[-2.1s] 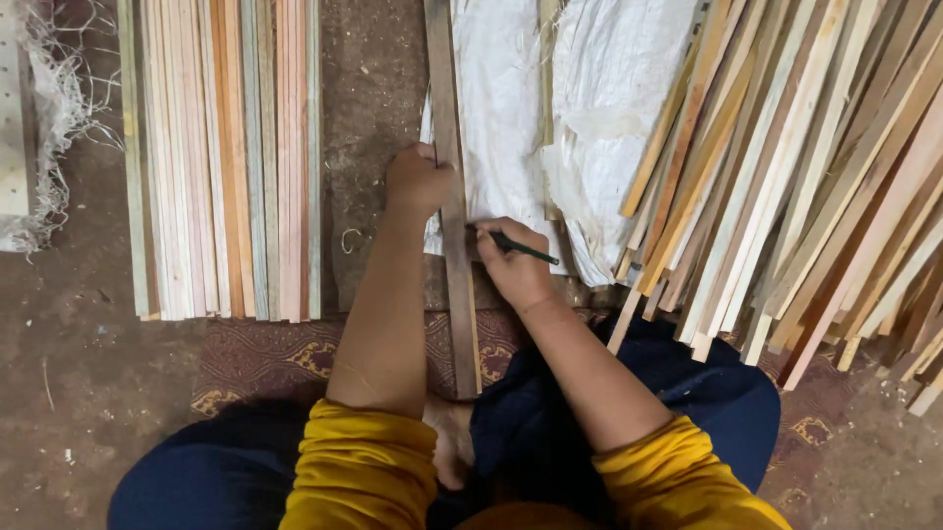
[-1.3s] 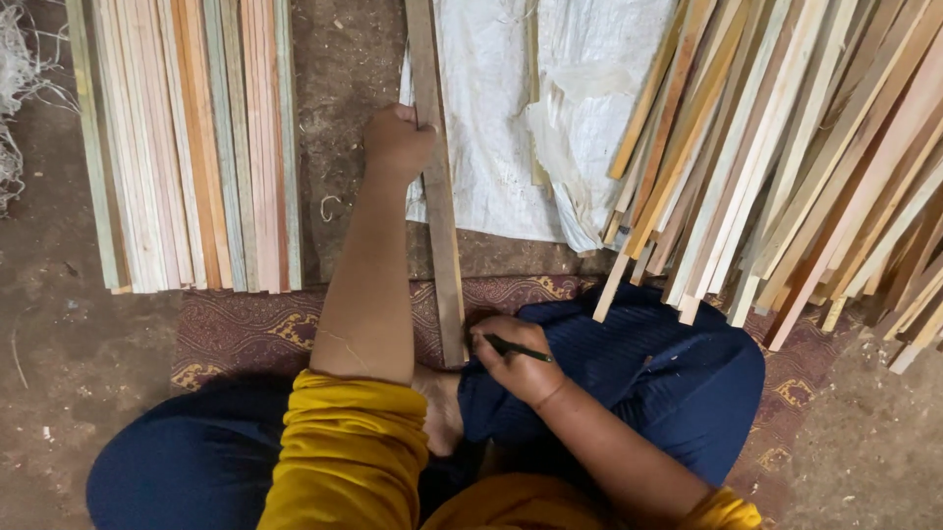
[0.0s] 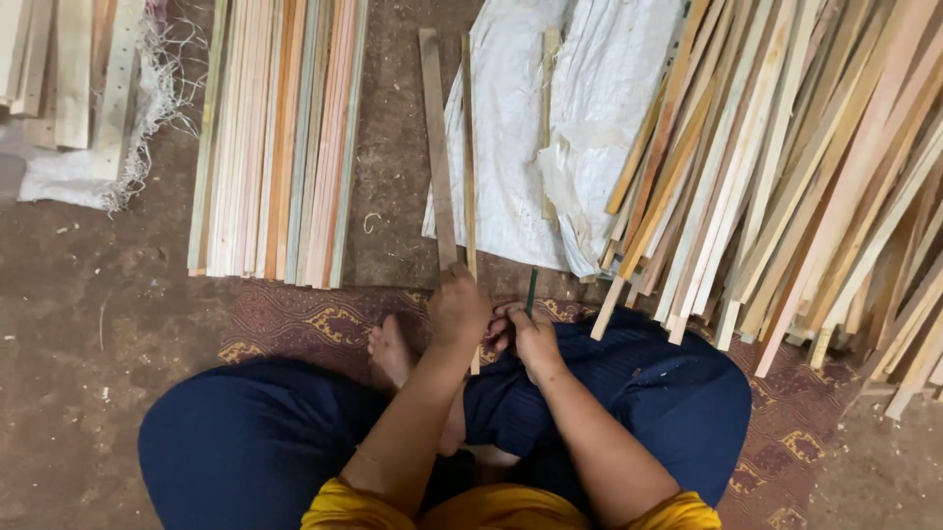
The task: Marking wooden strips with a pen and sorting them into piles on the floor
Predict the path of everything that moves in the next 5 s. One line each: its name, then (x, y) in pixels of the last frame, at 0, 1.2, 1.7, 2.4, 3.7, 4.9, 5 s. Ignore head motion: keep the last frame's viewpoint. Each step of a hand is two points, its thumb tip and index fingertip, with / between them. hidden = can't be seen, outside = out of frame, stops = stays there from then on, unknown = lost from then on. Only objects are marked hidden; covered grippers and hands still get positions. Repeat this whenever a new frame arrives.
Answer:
dark green pen: (530, 294) (255, 25) (217, 17) (288, 136) (711, 236) (491, 299) (490, 298)
flat brown wooden template slat: (439, 184) (439, 184) (439, 184) (439, 184) (442, 194) (414, 193) (416, 195)
tan wooden strip: (470, 203) (193, 98) (173, 100) (183, 87) hidden hidden hidden
yellow wooden strip: (670, 162) hidden hidden hidden (725, 118) (480, 176) (480, 179)
left hand: (481, 288)/(461, 279) (204, 253)/(196, 244) (186, 246)/(161, 243) (193, 249)/(169, 230) (471, 280)/(441, 253) (428, 266)/(431, 266) (431, 266)/(434, 266)
right hand: (513, 310)/(498, 313) (222, 61)/(247, 62) (205, 61)/(221, 62) (263, 162)/(275, 159) (669, 238)/(662, 237) (476, 332)/(488, 327) (477, 331)/(487, 328)

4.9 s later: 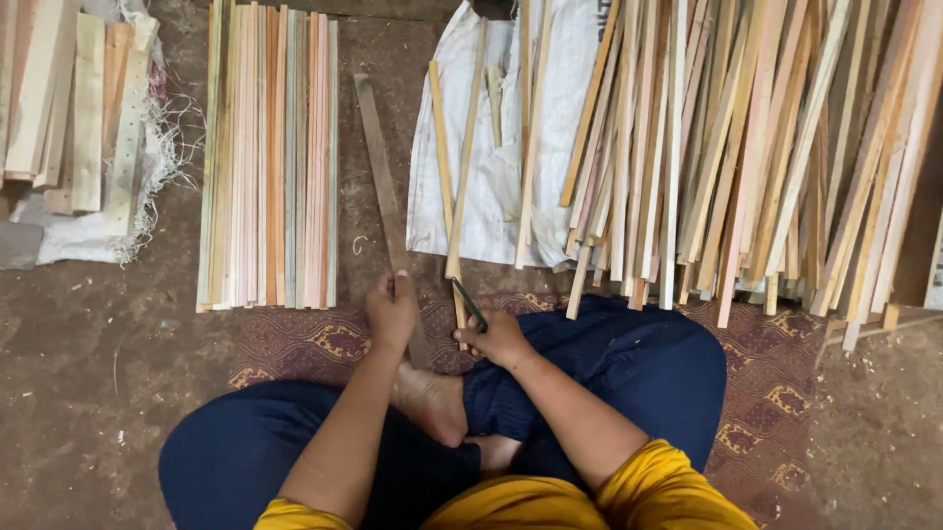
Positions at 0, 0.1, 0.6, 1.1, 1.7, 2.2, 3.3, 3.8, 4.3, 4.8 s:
dark green pen: (470, 306) (468, 306) (530, 285) (475, 306) (455, 253) (514, 242) (453, 317) (468, 309) (476, 317) (476, 318)
flat brown wooden template slat: (390, 221) (392, 223) (391, 215) (398, 221) (400, 225) (394, 217) (416, 222) (414, 214) stops
yellow wooden strip: (446, 199) (446, 201) (472, 192) (437, 212) (426, 220) (426, 220) (426, 222) (426, 213) stops
pale greenish wooden strip: hidden hidden hidden hidden (507, 95) (525, 138) (531, 153) stops
left hand: (404, 277)/(408, 278) (407, 276)/(411, 277) (406, 275)/(409, 275) (410, 275)/(412, 276) (412, 277)/(411, 277) (410, 275)/(412, 273) (419, 230)/(413, 228) (417, 223)/(409, 223) stops
right hand: (458, 338)/(470, 334) (460, 337)/(469, 334) (508, 303)/(508, 299) (463, 332)/(464, 324) (445, 268)/(467, 280) (493, 254)/(502, 258) (450, 344)/(451, 347) (460, 323)/(465, 335) (468, 329)/(463, 338) (467, 331)/(460, 336)

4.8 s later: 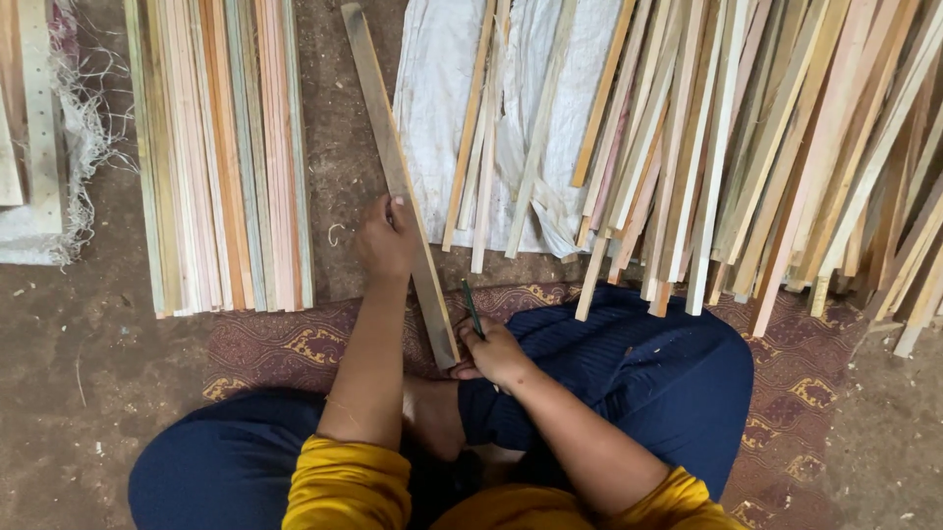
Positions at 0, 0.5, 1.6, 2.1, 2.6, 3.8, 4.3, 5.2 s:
dark green pen: (474, 314) (473, 314) (474, 315) (468, 317) (468, 315) (468, 69) (395, 28) (406, 78)
left hand: (396, 202)/(388, 198) (396, 203)/(389, 198) (398, 206)/(389, 201) (397, 207)/(390, 204) (391, 164)/(378, 158) (383, 167)/(385, 165) stops
right hand: (464, 331)/(457, 333) (461, 332)/(455, 333) (464, 333)/(459, 334) (451, 341)/(453, 337) (449, 342)/(453, 336) (464, 43)/(421, 62) (368, 28)/(369, 22) (378, 78)/(372, 77)

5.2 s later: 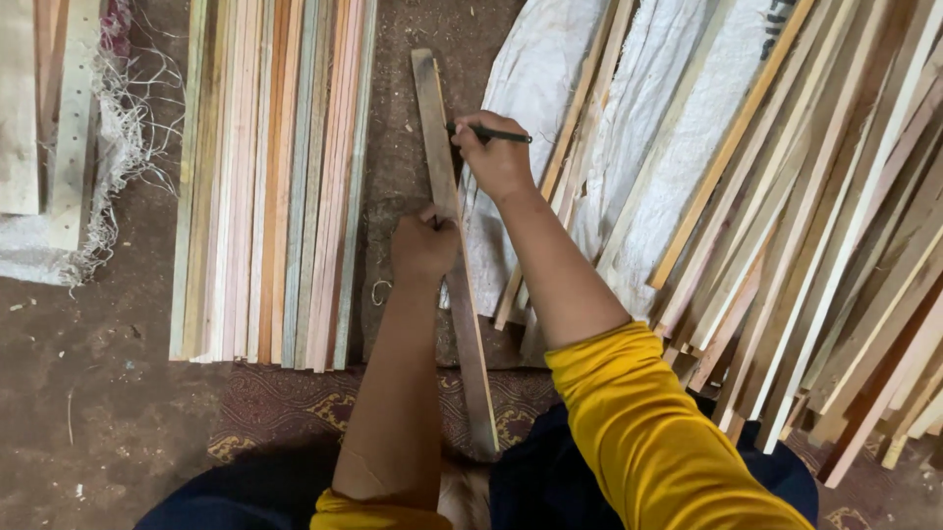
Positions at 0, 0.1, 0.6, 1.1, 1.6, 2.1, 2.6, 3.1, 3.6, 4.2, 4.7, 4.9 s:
dark green pen: (492, 134) (495, 157) (518, 286) (520, 381) (527, 460) (523, 481) (509, 396) (538, 394) (504, 427) (263, 123) (209, 78) (203, 81)
flat brown wooden template slat: (454, 253) (455, 251) (455, 243) (450, 250) (451, 257) (450, 249) (443, 248) (433, 231) (441, 235) stops
yellow wooden strip: (464, 253) (466, 254) (469, 258) (463, 269) (465, 278) (468, 269) (477, 278) (480, 288) (426, 317) (193, 164) (151, 131) (146, 135)
left hand: (447, 227)/(445, 215) (448, 226)/(448, 212) (445, 225)/(451, 217) (445, 229)/(443, 220) (445, 231)/(446, 219) (450, 223)/(445, 212) (444, 245)/(427, 214) (444, 279)/(423, 252) (450, 407)/(438, 375) (242, 338)/(210, 311) (194, 322)/(185, 317) (188, 323)/(182, 318)
right hand: (461, 129)/(454, 126) (463, 151)/(456, 146) (485, 290)/(476, 279) (486, 367)/(479, 361) (499, 449)/(492, 431) (498, 481)/(493, 479) (486, 415)/(497, 416) (494, 426)/(502, 429) (460, 458)/(470, 456) (228, 167)/(236, 172) (186, 131)/(210, 131) (191, 138)/(213, 133)

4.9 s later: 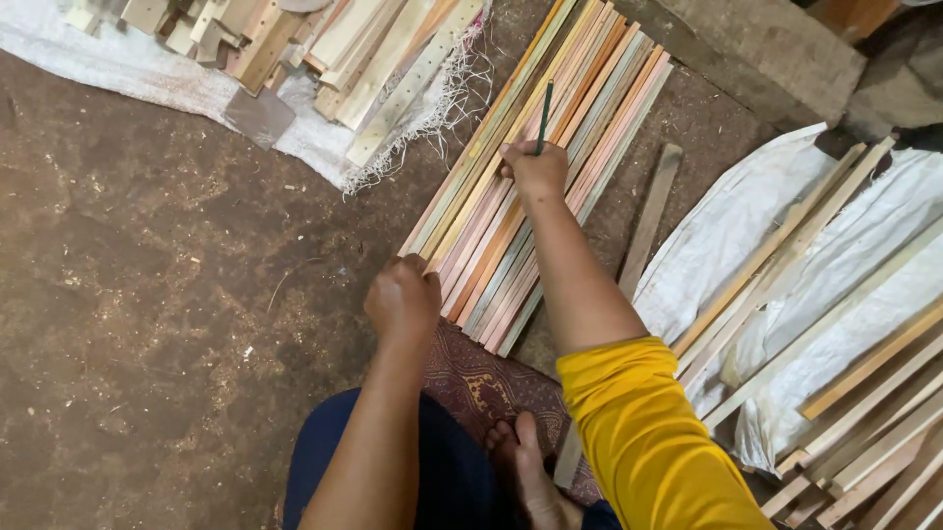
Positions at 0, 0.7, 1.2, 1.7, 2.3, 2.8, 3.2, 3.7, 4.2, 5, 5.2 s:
dark green pen: (544, 118) (577, 145) (624, 439) (598, 449) (674, 358) (704, 392) (685, 387) (602, 454) (602, 483) (606, 473) (605, 473)
flat brown wooden template slat: (620, 302) (620, 302) (620, 302) (620, 302) (590, 282) (601, 277) (591, 296) (586, 283) (607, 299) (590, 285) (592, 284)
yellow wooden strip: (510, 140) (515, 138) (527, 178) (527, 178) (527, 178) (527, 178) (527, 178) (527, 178) (527, 178) hidden hidden
orange and cream wooden strip: (756, 265) (756, 265) (756, 265) (756, 265) (756, 265) (765, 270) (720, 284) (634, 329) (654, 342) (636, 317) (639, 317)
left hand: (430, 280)/(424, 273) (435, 271)/(422, 242) (438, 271)/(424, 244) (481, 347)/(478, 333) (588, 398)/(579, 380) (631, 411)/(602, 378) (600, 431)/(587, 401) (593, 392)/(579, 372) (631, 379)/(629, 370) (650, 304)/(637, 288) (650, 306)/(638, 291)
right hand: (507, 150)/(518, 152) (538, 168)/(536, 171) (603, 453)/(611, 456) (574, 466)/(593, 467) (674, 381)/(684, 355) (690, 415)/(699, 412) (644, 401)/(647, 399) (591, 487)/(590, 494) (575, 512)/(584, 520) (573, 492)/(581, 489) (573, 492)/(580, 490)

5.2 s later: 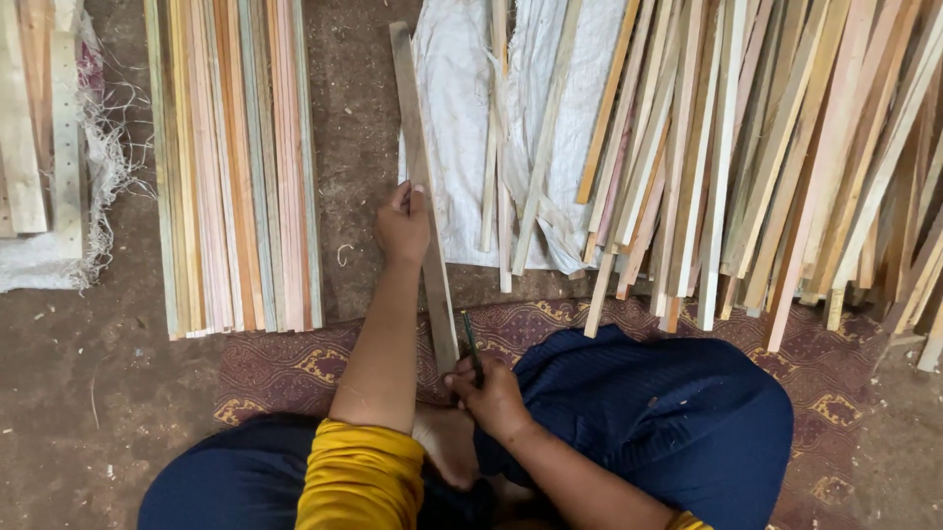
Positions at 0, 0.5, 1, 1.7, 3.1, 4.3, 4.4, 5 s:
dark green pen: (471, 350) (472, 347) (482, 347) (489, 340) (498, 284) (445, 45) (444, 56) (463, 164)
flat brown wooden template slat: (423, 203) (420, 195) (421, 203) (424, 202) (426, 212) (441, 232) (439, 231) (441, 214)
right hand: (451, 383)/(458, 378) (451, 380)/(461, 374) (455, 377)/(459, 374) (462, 373)/(468, 369) (479, 282)/(467, 313) (420, 46)/(412, 44) (418, 49)/(413, 53) (436, 161)/(432, 161)

